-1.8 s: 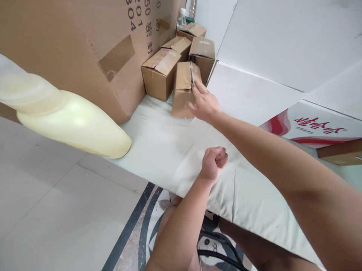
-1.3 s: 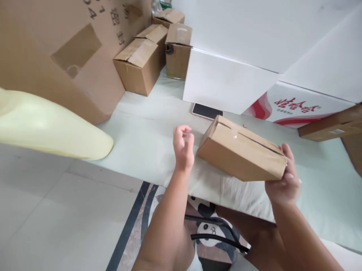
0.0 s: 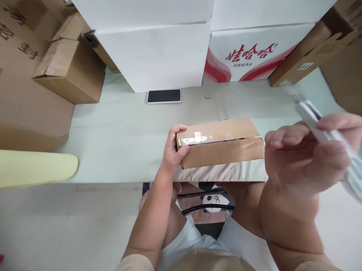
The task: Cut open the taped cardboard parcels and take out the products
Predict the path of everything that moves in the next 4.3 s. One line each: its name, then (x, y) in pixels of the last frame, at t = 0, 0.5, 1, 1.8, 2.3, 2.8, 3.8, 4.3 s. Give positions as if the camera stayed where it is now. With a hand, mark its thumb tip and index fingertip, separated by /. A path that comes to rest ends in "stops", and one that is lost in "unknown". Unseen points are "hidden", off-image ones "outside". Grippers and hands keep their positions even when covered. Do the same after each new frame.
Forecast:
taped brown cardboard parcel: (219, 144) (223, 146) (226, 144) (228, 145) (226, 145) (234, 148) (204, 156) (212, 150)
white utility knife: hidden (278, 152) (275, 155) (274, 131) (273, 122) stops
white Super Meal product box: hidden hidden hidden (228, 143) (225, 141) (229, 145) (202, 152) (208, 150)
left hand: (188, 149)/(184, 129) (198, 150)/(194, 131) (199, 149)/(193, 131) (198, 149)/(193, 129) (193, 143)/(181, 130) (192, 144)/(194, 146) (147, 148)/(160, 148) (174, 144)/(175, 143)
right hand: (333, 134)/(325, 127) (240, 148)/(233, 150) (231, 150)/(225, 151) unknown

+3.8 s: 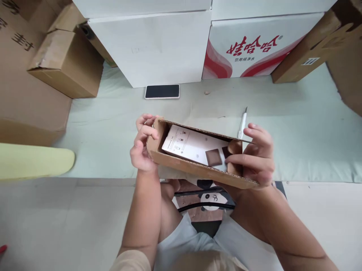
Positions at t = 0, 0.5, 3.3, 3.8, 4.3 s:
taped brown cardboard parcel: (201, 153) (210, 147) (223, 122) stops
white Super Meal product box: (197, 148) (203, 146) outside hidden (310, 112)
left hand: (138, 142)/(154, 144) (168, 139)/(169, 138) (118, 33)/(147, 78) (113, 102)/(142, 100) (170, 122)/(172, 129)
right hand: (258, 169)/(227, 160) (256, 148)/(248, 155) (234, 8)/(212, 26) unknown

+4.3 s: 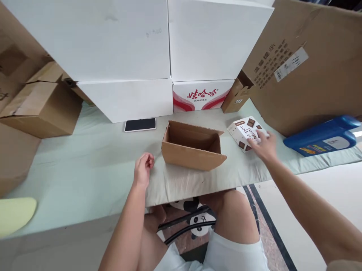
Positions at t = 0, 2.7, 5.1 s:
taped brown cardboard parcel: (192, 147) (241, 99) (244, 98)
taped brown cardboard parcel: (42, 109) (42, 109) (182, 152)
left hand: (149, 153)/(152, 159) (144, 143)/(148, 150) (141, 158)/(143, 143)
right hand: (246, 139)/(252, 131) (256, 99)/(247, 107) (207, 154)/(204, 140)

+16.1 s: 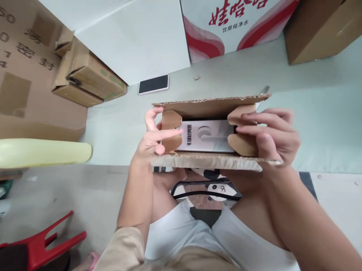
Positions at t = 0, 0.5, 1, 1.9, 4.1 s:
taped brown cardboard parcel: (209, 132) (198, 142) (176, 150) (154, 153) (154, 106)
white and teal product box: (206, 135) (181, 147) (158, 150) (187, 143) (311, 216)
left hand: (163, 153)/(177, 136) (134, 156)/(157, 149) (140, 150)/(142, 153) (139, 154)/(137, 159) (130, 149)/(121, 139)
right hand: (262, 128)/(236, 131) (267, 153)/(232, 142) (199, 148)/(197, 151) (198, 143)/(190, 130) unknown

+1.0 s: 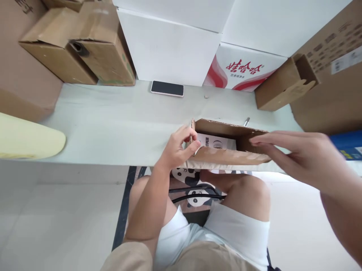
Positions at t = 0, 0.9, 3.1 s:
taped brown cardboard parcel: (229, 145) (226, 144) (226, 111)
white and teal product box: (217, 143) (207, 145) (309, 174)
left hand: (200, 142)/(193, 146) (189, 147)/(188, 151) (190, 140)/(178, 130)
right hand: (261, 142)/(250, 145) (221, 145)/(210, 136) (305, 182)/(353, 155)

